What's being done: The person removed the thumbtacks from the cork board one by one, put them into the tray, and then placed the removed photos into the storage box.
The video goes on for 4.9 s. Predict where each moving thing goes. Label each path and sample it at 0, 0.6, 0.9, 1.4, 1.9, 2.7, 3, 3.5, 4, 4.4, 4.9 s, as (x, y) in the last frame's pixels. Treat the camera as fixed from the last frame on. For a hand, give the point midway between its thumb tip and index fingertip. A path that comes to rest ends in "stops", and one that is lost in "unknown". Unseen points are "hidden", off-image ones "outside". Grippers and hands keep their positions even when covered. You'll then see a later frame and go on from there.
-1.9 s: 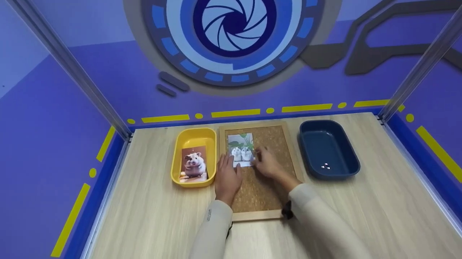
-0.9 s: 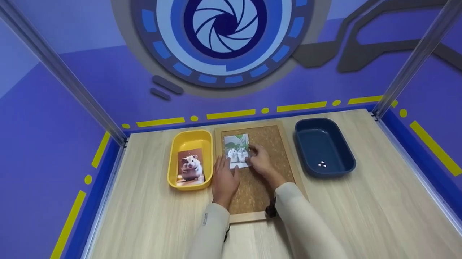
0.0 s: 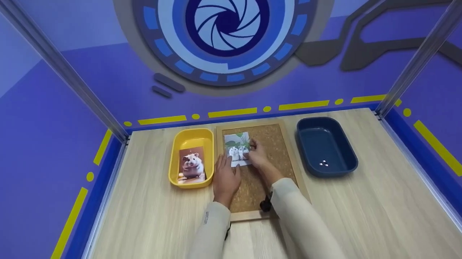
left hand: (237, 162) (237, 162) (237, 163) (238, 163) (239, 163) (206, 158) (184, 167) (181, 170) (183, 172) stops

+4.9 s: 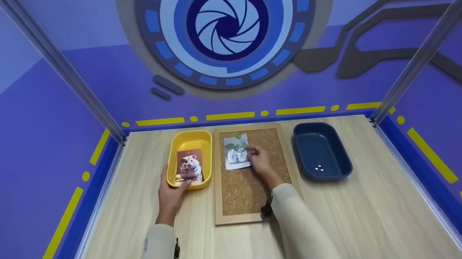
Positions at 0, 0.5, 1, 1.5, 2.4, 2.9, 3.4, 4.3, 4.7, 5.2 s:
photo of two white hamsters with green leaves: (237, 152) (238, 151) (239, 151) (240, 151) (229, 146) (214, 148) (202, 155) (190, 163) stops
right hand: (251, 155) (251, 154) (252, 154) (253, 153) (243, 149) (228, 150) (215, 157) (201, 166) (201, 168) (206, 161)

